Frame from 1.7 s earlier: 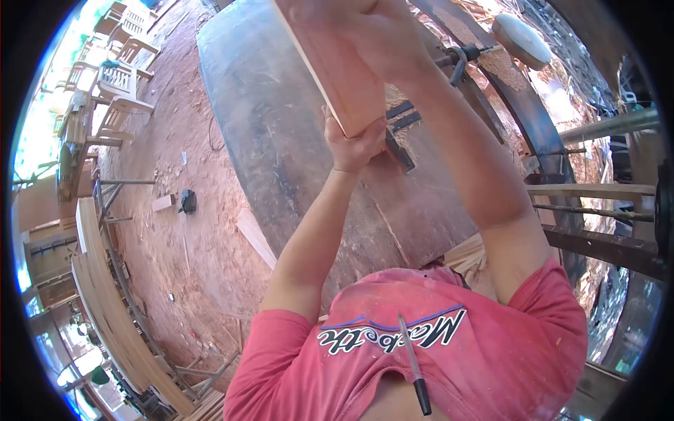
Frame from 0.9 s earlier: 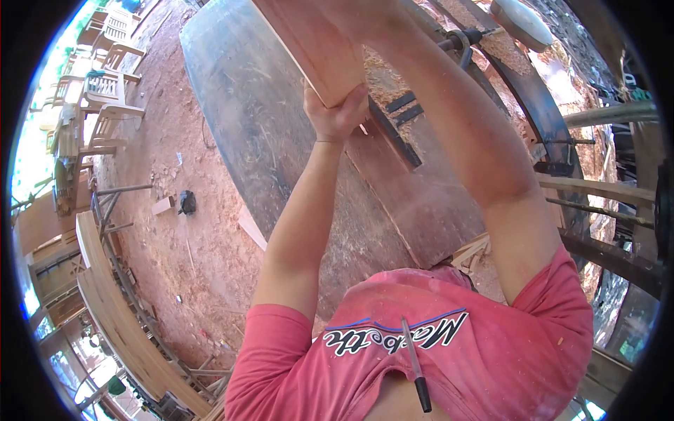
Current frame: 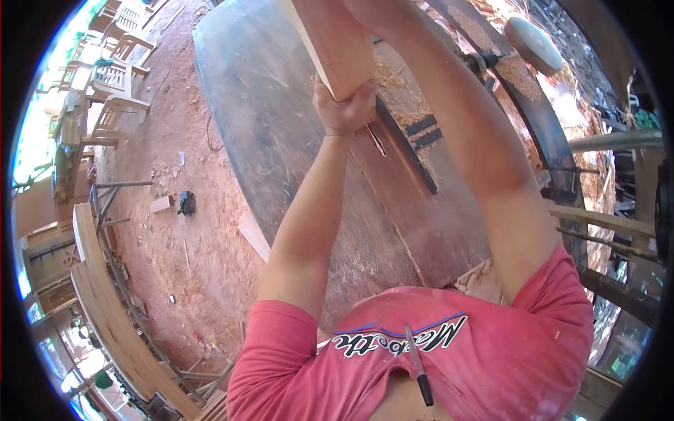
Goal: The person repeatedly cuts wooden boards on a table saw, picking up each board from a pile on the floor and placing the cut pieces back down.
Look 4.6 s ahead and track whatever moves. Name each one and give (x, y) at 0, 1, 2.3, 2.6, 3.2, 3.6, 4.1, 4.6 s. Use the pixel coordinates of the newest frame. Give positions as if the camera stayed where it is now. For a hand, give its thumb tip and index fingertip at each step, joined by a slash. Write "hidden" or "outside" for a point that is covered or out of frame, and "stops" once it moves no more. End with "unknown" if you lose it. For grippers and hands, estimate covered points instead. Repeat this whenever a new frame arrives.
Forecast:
wooden board with mortise slots and a reddish streak: (326, 26) outside (76, 54) (296, 108) (333, 301) (377, 363) (350, 372) (342, 364)
left hand: (372, 83)/(341, 68) (330, 38)/(309, 34) (304, 302)/(285, 301) (343, 358)/(321, 357) (404, 406)/(389, 399) (431, 412)/(431, 407) (386, 386)/(389, 391) (368, 373)/(371, 371)
right hand: outside outside (232, 374)/(199, 327) (384, 278)/(309, 276) (325, 361)/(316, 357) (359, 374)/(363, 375) (351, 371)/(354, 365) (386, 321)/(378, 307)

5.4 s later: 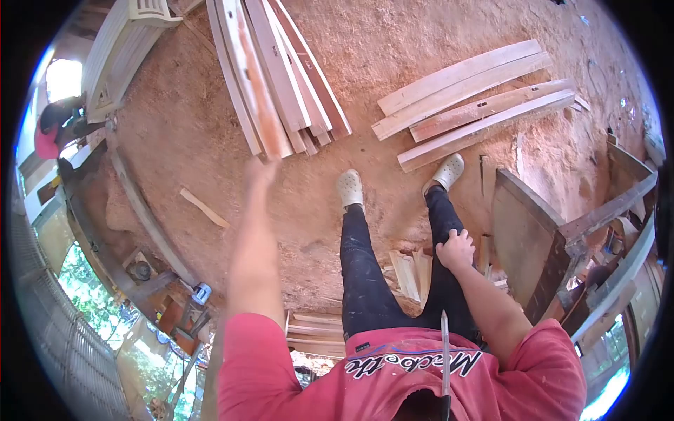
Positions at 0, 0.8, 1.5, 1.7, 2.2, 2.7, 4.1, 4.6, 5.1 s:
wooden board with mortise slots and an orange edge: (489, 128) (487, 124) (529, 145) (546, 157) (500, 209) (417, 239) (629, 331) hidden (611, 378)
left hand: (284, 157)/(265, 163) (418, 163)/(408, 156) (460, 192)/(474, 216) (474, 207)/(478, 240) (421, 308)/(388, 305) (318, 338)/(362, 338) (531, 337)/(547, 304) (565, 322)/(574, 299) (595, 351)/(605, 340)
right hand: (442, 245)/(455, 235) (449, 220)/(461, 217) (503, 190)/(478, 184) (526, 173)/(500, 166) (497, 196)/(474, 183) (445, 191)/(430, 188) unknown

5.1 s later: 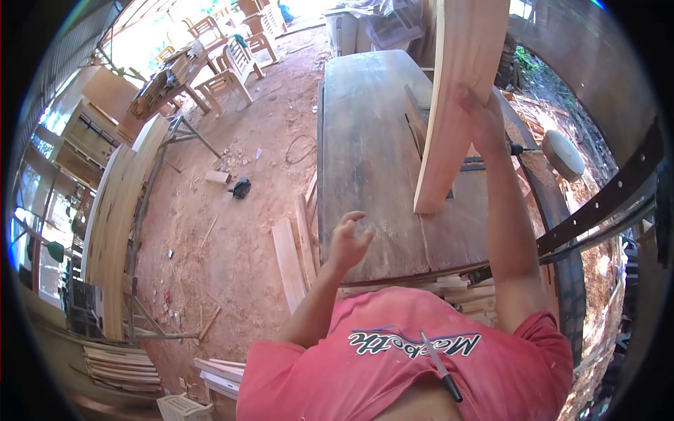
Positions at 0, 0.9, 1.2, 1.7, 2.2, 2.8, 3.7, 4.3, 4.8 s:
wooden board with mortise slots and an orange edge: (465, 68) (433, 88) (433, 92) (429, 90) (425, 94) (422, 93) (419, 70) (412, 54) (398, 48)
left hand: (372, 230)/(363, 219) (443, 158)/(433, 141) (444, 158)/(437, 145) (441, 148)/(427, 131) (436, 135)/(423, 122) (434, 129)/(419, 116) (428, 115)/(413, 106) (420, 100)/(408, 92) (408, 85)/(400, 82)
right hand: (460, 87)/(456, 76) (440, 58)/(434, 61) (444, 67)/(435, 69) (434, 62)/(428, 65) (429, 54)/(422, 57) (425, 49)/(419, 51) (416, 46)/(415, 44) (408, 37)/(406, 40) (392, 27)/(391, 29)

